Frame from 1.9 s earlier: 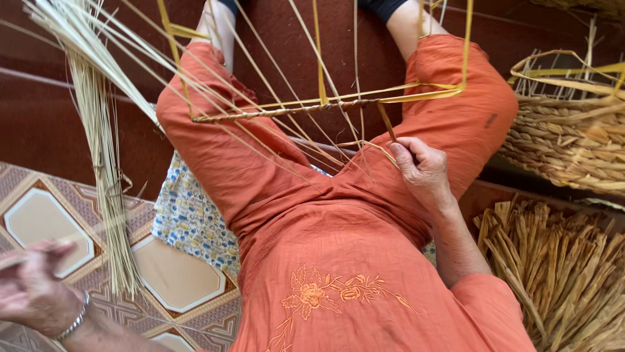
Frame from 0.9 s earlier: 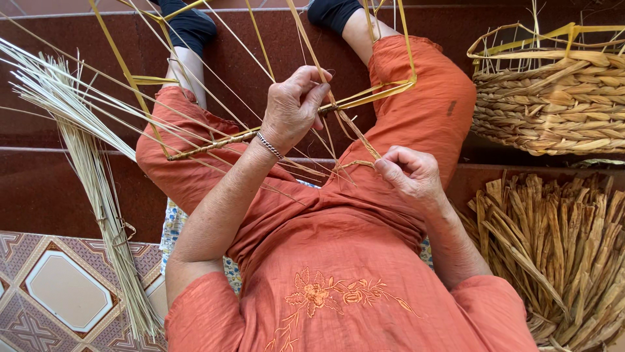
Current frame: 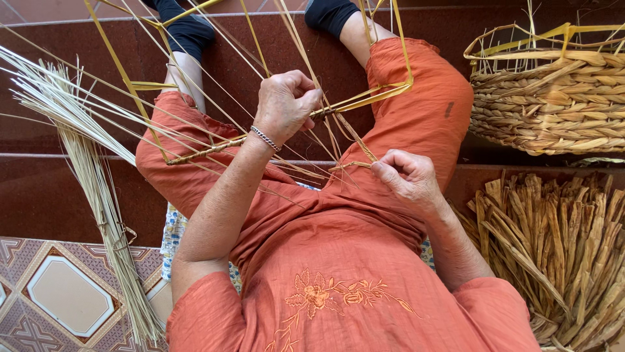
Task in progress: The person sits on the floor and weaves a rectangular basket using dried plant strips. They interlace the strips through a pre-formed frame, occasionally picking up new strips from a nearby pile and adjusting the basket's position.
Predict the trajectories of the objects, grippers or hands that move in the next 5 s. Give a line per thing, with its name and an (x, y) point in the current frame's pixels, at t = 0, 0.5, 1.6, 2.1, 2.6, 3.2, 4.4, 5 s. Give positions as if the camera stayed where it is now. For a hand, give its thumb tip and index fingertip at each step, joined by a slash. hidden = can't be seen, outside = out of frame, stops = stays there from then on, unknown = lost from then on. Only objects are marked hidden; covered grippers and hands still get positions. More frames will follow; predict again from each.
yellow wire basket frame: (258, 66) (257, 80) (283, 113) (278, 107) (268, 105) (263, 108) (235, 92) (232, 71)
flat brown dried plant strip: (370, 154) (366, 169) (362, 126) (361, 93) (364, 156) (361, 114) (346, 112) (328, 83)
pair of thin pale reed strips: (305, 57) (320, 66) (289, 130) (309, 92) (312, 87) (336, 92) (297, 74) (292, 52)
left hand: (318, 93)/(317, 95) (325, 100)/(323, 101) (357, 153)/(358, 150) (358, 147)/(353, 135) (352, 146)/(350, 139) (343, 149)/(355, 146) (320, 132)/(325, 125) (317, 114)/(322, 108)
right hand: (376, 168)/(379, 175) (369, 183)/(376, 186) (414, 68)/(368, 66) (368, 139)/(364, 136) (343, 138)/(339, 132) (383, 115)/(376, 94) (347, 110)/(341, 115) (315, 129)/(319, 105)

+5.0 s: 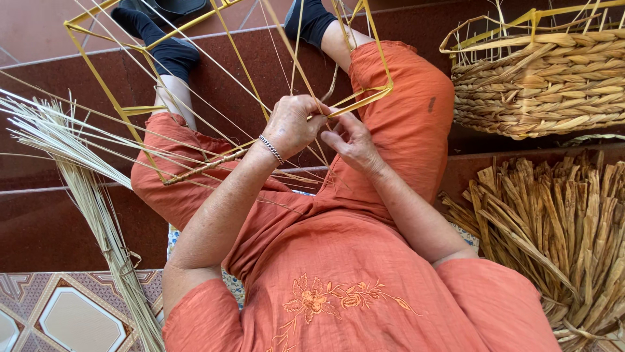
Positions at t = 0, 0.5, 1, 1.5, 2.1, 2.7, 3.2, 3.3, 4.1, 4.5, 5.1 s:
yellow wire basket frame: (236, 82) (229, 78) (236, 82) (251, 78) (270, 84) (282, 91) (289, 92) (289, 92) (291, 101) (286, 99) (289, 104)
flat brown dried plant strip: (332, 86) (313, 115) (315, 114) (407, 127) (402, 102) (389, 139) (442, 97) (441, 98) (398, 140) (392, 152) (395, 116)
pair of thin pale reed strips: (295, 59) (291, 56) (298, 60) (322, 54) (359, 60) (348, 71) (386, 69) (382, 67) (355, 80) (355, 80) (342, 78)
left hand: (324, 117)/(328, 111) (317, 114)/(318, 105) (330, 108)/(333, 106) (346, 123)/(340, 103) (365, 125)/(365, 119) (375, 125)/(371, 121) (385, 131)/(388, 119) (385, 132)/(387, 121) (354, 135)/(349, 127) (376, 132)/(387, 119) (379, 130)/(386, 121)
right hand: (322, 133)/(324, 109) (318, 135)/(320, 129) (319, 140)/(320, 136) (423, 77)/(403, 92) (428, 66)/(408, 93) (392, 150)/(392, 151) (463, 54)/(428, 60) (475, 59)/(430, 66) (403, 156)/(402, 159) (395, 138)/(398, 120) (374, 124)/(384, 100)

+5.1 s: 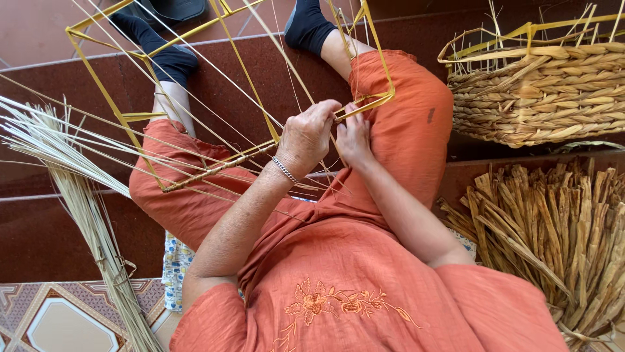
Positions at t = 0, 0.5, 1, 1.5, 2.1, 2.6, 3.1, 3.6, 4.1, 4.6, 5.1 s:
yellow wire basket frame: (237, 88) (231, 95) (224, 100) (218, 106) (217, 111) (213, 108) (207, 104) (209, 99) (215, 98) stops
flat brown dried plant strip: (353, 105) (338, 124) (340, 153) (364, 133) (312, 98) (302, 101) (312, 142) (320, 117) (369, 84) (340, 134) (361, 104)
pair of thin pale reed strips: (286, 61) (310, 70) (302, 76) (278, 90) (281, 98) (266, 93) (252, 86) (292, 77) (312, 76) (276, 74) (296, 72)
left hand: (331, 115)/(336, 106) (334, 112)/(332, 109) (320, 112)/(318, 111) (321, 132)/(311, 119) (317, 133)/(321, 124) (316, 135)/(314, 131) (303, 130)/(305, 115) (316, 132)/(311, 110) (324, 130)/(326, 121) (319, 129)/(322, 99) (329, 126)/(329, 113)
right hand: (334, 113)/(343, 89) (337, 141)/(332, 126) (348, 145)/(349, 148) (377, 90)/(356, 104) (325, 153)/(322, 143) (321, 142)/(323, 137) (313, 150)/(318, 148) (328, 111)/(335, 113) (337, 99)/(344, 105) (348, 145)/(350, 144) (373, 69)/(336, 82)

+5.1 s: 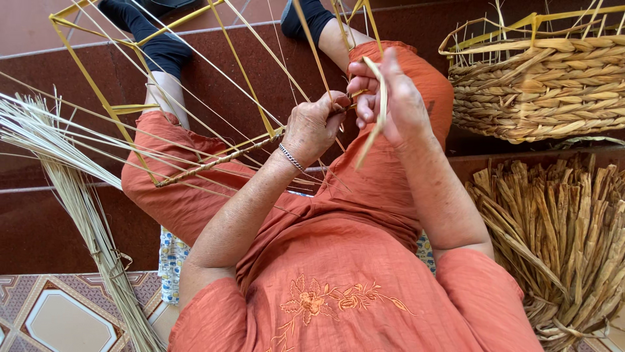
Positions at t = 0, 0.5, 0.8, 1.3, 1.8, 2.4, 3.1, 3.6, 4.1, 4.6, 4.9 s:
yellow wire basket frame: (228, 80) (228, 76) (227, 70) (229, 51) stops
flat brown dried plant strip: (381, 90) (370, 53) (356, 108) (397, 97) (402, 79) (396, 82) (401, 79) (402, 82) (400, 83) (405, 76) (404, 73)
pair of thin pale reed strips: (315, 54) (334, 54) (332, 47) (287, 22) stops
pair of thin pale reed strips: hidden hidden hidden hidden hidden hidden (181, 193) (198, 259) outside (142, 203) (155, 184)
left hand: (345, 113)/(346, 99) (348, 111)/(353, 109) (345, 113)/(353, 109) (173, 144)/(165, 136) (183, 187)/(186, 189) (179, 193)/(180, 197) (180, 192)/(180, 194) (211, 280)/(212, 297) outside (170, 218)/(172, 214) (184, 189)/(185, 191)
right hand: (396, 52)/(355, 67) (363, 119)/(370, 100) (358, 124)/(365, 106) (398, 91)/(401, 92) (404, 80)/(403, 84) (397, 83)/(396, 87) (401, 83)/(400, 88) (402, 84)/(401, 89) (400, 86)/(399, 91) (405, 79)/(406, 86) (404, 76)/(406, 84)

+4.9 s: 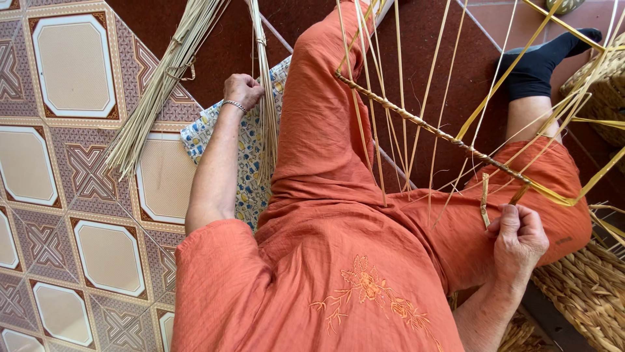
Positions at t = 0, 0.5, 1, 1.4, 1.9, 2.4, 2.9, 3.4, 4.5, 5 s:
yellow wire basket frame: (485, 70) (485, 70) (485, 70) (485, 70) (485, 70) (485, 70) (485, 70) (485, 70) (485, 70) (427, 72)
flat brown dried plant strip: (512, 203) (508, 201) (503, 200) (498, 220) (471, 238) (469, 225) (463, 227) (457, 234) (441, 221) (445, 213)
pair of thin pale reed strips: (251, 59) (238, 77) (51, 154) (289, 54) (375, 69) (346, 90) (361, 96) (364, 96) (513, 77) (500, 113)
left hand: (265, 86)/(264, 88) (230, 145)/(224, 149) (104, 164)/(104, 162) (312, 76)/(314, 70) (384, 76)/(391, 69) (353, 97)/(362, 94) (363, 103)/(376, 108) (362, 99)/(377, 107) (525, 132)/(522, 131) (473, 171)/(474, 175)
right hand: (510, 206)/(502, 210) (505, 204)/(497, 209) (500, 203)/(495, 205) (506, 232)/(506, 226) (484, 267)/(477, 223) (472, 249)/(466, 232) (446, 239)/(450, 226) (431, 237)/(436, 229) (432, 230)/(446, 215) (449, 229)/(439, 229)

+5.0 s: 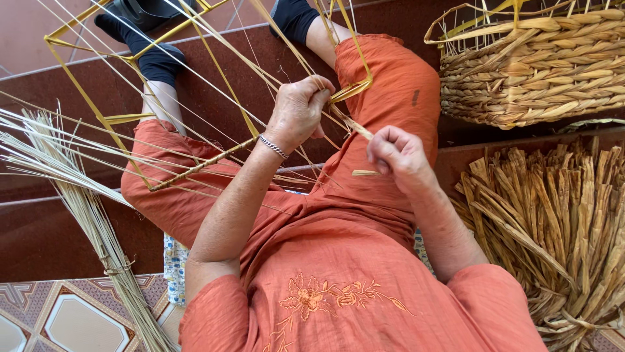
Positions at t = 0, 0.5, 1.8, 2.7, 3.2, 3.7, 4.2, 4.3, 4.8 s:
yellow wire basket frame: (212, 86) (215, 86) (217, 93) (221, 95) (219, 100) (219, 101) (218, 102) (218, 102) (231, 102)
flat brown dried plant strip: (361, 131) (391, 81) (340, 120) (384, 66) (358, 126) (360, 91) (359, 108) (359, 117) (390, 126)
pair of thin pale reed strips: (288, 44) (289, 42) (290, 54) (334, 52) (349, 60) (319, 50) (387, 50) (362, 41) (339, 66)
left hand: (328, 91)/(335, 91) (337, 99)/(330, 90) (328, 106)/(336, 82) (346, 116)/(344, 100) (348, 123)/(350, 120) (348, 118)/(346, 98) (353, 121)/(361, 118) (352, 122)/(360, 119) (189, 171)/(178, 158)
right hand: (376, 137)/(373, 145) (404, 50)/(379, 66) (337, 127)/(341, 121) (347, 71)/(360, 65) (357, 137)/(367, 124) (365, 83)/(373, 74) (371, 114)/(377, 114) (360, 131)/(369, 126) (383, 117)/(395, 119)

